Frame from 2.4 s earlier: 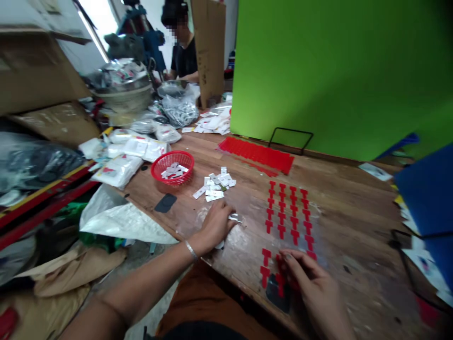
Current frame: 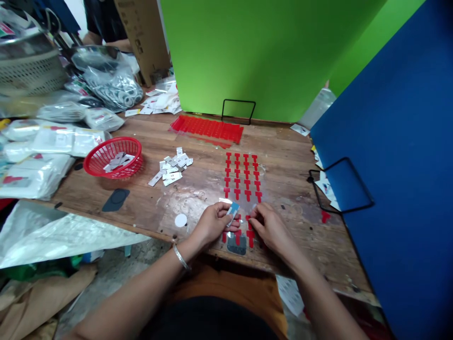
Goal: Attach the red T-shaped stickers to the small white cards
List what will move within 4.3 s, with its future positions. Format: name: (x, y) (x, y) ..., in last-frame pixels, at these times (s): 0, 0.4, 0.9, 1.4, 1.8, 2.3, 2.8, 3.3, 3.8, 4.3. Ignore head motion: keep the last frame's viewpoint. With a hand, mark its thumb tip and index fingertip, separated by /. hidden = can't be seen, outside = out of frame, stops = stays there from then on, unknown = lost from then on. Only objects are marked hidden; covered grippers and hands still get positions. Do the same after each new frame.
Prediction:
small white card: (233, 212) (232, 212) (233, 212) (230, 214) (229, 214) (229, 213) (232, 215) (232, 217) (231, 219) (206, 199)
red T-shaped sticker: (248, 220) (248, 221) (243, 215) (236, 213) (236, 214) (232, 215) (235, 211) (236, 212) (234, 218) (208, 197)
left hand: (239, 214)/(236, 211) (238, 214)/(235, 211) (240, 222)/(238, 210) (237, 225)/(239, 211) (239, 226)/(239, 213) (236, 218)/(237, 213) (239, 220)/(239, 213) (240, 221)/(242, 214) (239, 226)/(241, 224) (206, 199)/(210, 198)
right hand: (254, 217)/(251, 217) (254, 218)/(253, 222) (241, 214)/(250, 212) (234, 215)/(241, 213) (233, 215)/(240, 213) (234, 216)/(236, 215) (240, 210)/(241, 213) (239, 211)/(241, 214) (235, 215)/(237, 220) (220, 207)/(210, 196)

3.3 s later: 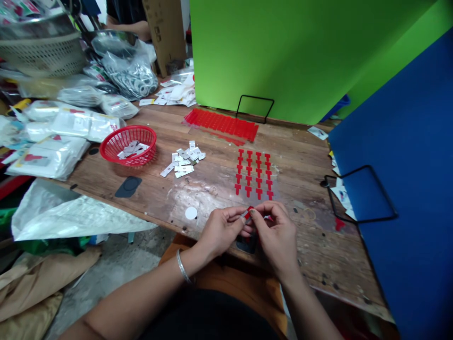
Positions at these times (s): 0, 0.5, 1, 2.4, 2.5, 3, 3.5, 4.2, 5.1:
small white card: (246, 214) (246, 216) (218, 194) (135, 133) hidden hidden hidden hidden hidden
small white card: hidden hidden hidden hidden hidden hidden (222, 198) (226, 206) (234, 208)
red T-shaped sticker: (250, 210) (248, 215) (221, 193) (141, 131) hidden hidden hidden hidden hidden
left hand: (255, 219)/(255, 212) (255, 224)/(254, 222) (218, 194)/(222, 194) (138, 138)/(143, 132) (132, 134)/(132, 125) (189, 157)/(184, 158) (218, 180)/(217, 192) (239, 204)/(233, 203) (245, 210)/(240, 209)
right hand: (254, 209)/(255, 213) (250, 213)/(250, 218) (233, 204)/(223, 192) (245, 194)/(244, 198) (251, 201)/(250, 204) (274, 216)/(270, 218) (248, 215)/(242, 217) (253, 213)/(250, 215) (253, 213)/(252, 218)

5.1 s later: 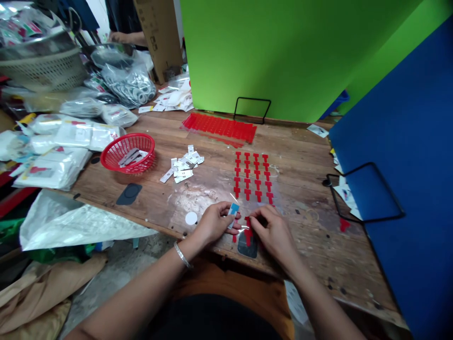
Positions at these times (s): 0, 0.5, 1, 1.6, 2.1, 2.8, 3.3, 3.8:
small white card: (233, 212) (235, 211) (234, 214) (235, 215) (235, 217) (236, 218) (237, 219) (123, 144)
red T-shaped sticker: (248, 222) (245, 216) (240, 216) (239, 218) (238, 214) (239, 213) (240, 218) hidden
left hand: (245, 214)/(239, 212) (243, 225)/(240, 208) (241, 228)/(241, 209) (243, 226)/(242, 211) (246, 219)/(243, 210) (246, 220)/(244, 211) (246, 227)/(248, 221) (134, 145)/(134, 137)
right hand: (253, 216)/(252, 221) (243, 214)/(251, 213) (238, 216)/(244, 215) (238, 218)/(243, 216) (244, 215)/(243, 216) (243, 211)/(245, 215) (241, 216)/(242, 221) (245, 213)/(242, 216)

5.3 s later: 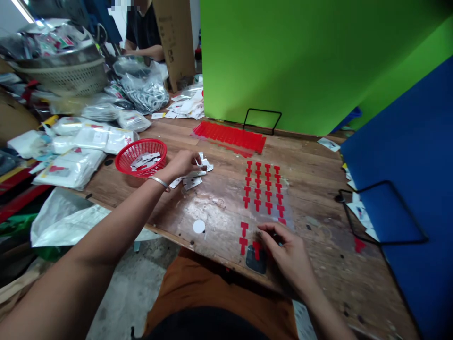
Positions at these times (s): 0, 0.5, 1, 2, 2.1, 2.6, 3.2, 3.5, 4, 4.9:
small white card: (199, 162) (232, 213) (239, 211) (246, 221) (246, 221) (247, 222) (248, 219) (249, 219) (251, 223) (249, 228)
red T-shaped sticker: (244, 229) (245, 228) (244, 231) (255, 226) (255, 226) (254, 227) (250, 224) (251, 223) (254, 221) (252, 226)
left hand: (201, 170)/(200, 167) (240, 213)/(237, 213) (237, 211)/(241, 215) (252, 234)/(251, 218) (253, 233)/(252, 218) (257, 233)/(255, 220) (254, 228)/(253, 218) (255, 224)/(252, 219) (259, 224)/(254, 221) (257, 231)/(253, 231)
right hand: (261, 229)/(257, 229) (249, 224)/(247, 226) (249, 228)/(245, 229) (253, 225)/(260, 224) (253, 226)/(260, 225) (253, 226)/(259, 225) (253, 228)/(254, 226) (256, 228)/(256, 224) (262, 220)/(262, 222) (253, 224)/(252, 232)

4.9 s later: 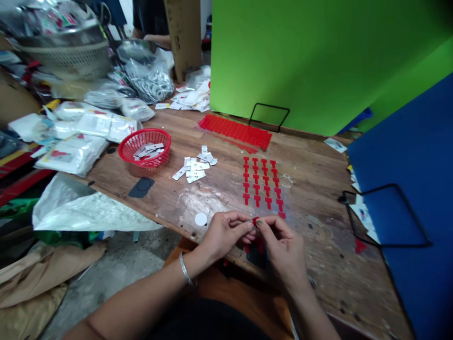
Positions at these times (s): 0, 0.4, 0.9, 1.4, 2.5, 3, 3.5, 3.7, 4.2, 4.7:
small white card: (253, 222) (160, 140) hidden hidden hidden hidden hidden hidden hidden hidden
small white card: hidden hidden hidden (223, 198) (226, 202) (221, 203) (221, 203) (223, 204) (227, 204) (241, 216)
red T-shaped sticker: (256, 221) (167, 138) hidden hidden hidden hidden hidden hidden hidden hidden
red T-shaped sticker: hidden hidden hidden hidden (260, 245) (260, 246) (290, 237) (273, 233) (252, 221) (248, 218)
left hand: (261, 226)/(256, 226) (166, 144)/(168, 139) (201, 167)/(201, 165) (230, 201)/(228, 202) (232, 207)/(233, 202) (256, 255)/(260, 234) (258, 255)/(259, 233) (237, 218)/(235, 210) (232, 209)/(232, 205) (251, 228)/(251, 214)
right hand: (257, 219)/(255, 226) (255, 222)/(252, 219) (255, 224)/(253, 222) (255, 218)/(246, 215) (265, 239)/(261, 241) (265, 240)/(257, 241) (287, 234)/(289, 235) (271, 231)/(279, 231) (249, 220)/(257, 220) (247, 218)/(254, 217)

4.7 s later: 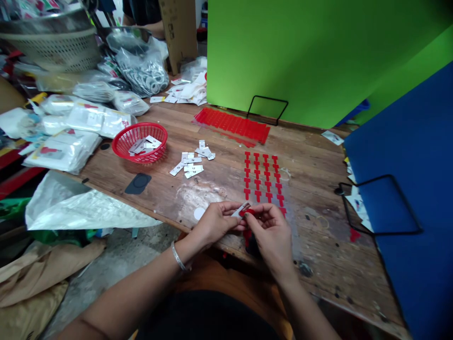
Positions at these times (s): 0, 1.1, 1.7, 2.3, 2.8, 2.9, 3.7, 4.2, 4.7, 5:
small white card: (241, 210) (241, 212) (246, 210) (247, 213) (245, 216) (245, 216) (148, 141) hidden hidden hidden
left hand: (251, 222)/(250, 208) (250, 223)/(249, 210) (254, 215)/(252, 210) (257, 218)/(255, 213) (257, 220)/(252, 215) (256, 219)/(254, 215) (158, 143)/(159, 132) (245, 234)/(250, 221) (249, 245)/(253, 219) (246, 247)/(252, 218)
right hand: (246, 211)/(253, 210) (245, 213)/(251, 212) (253, 213)/(253, 213) (255, 210)/(256, 214) (249, 213)/(252, 211) (249, 212)/(250, 214) (263, 207)/(259, 210) (264, 219)/(264, 221) (252, 232)/(249, 235) (251, 233)/(245, 241)

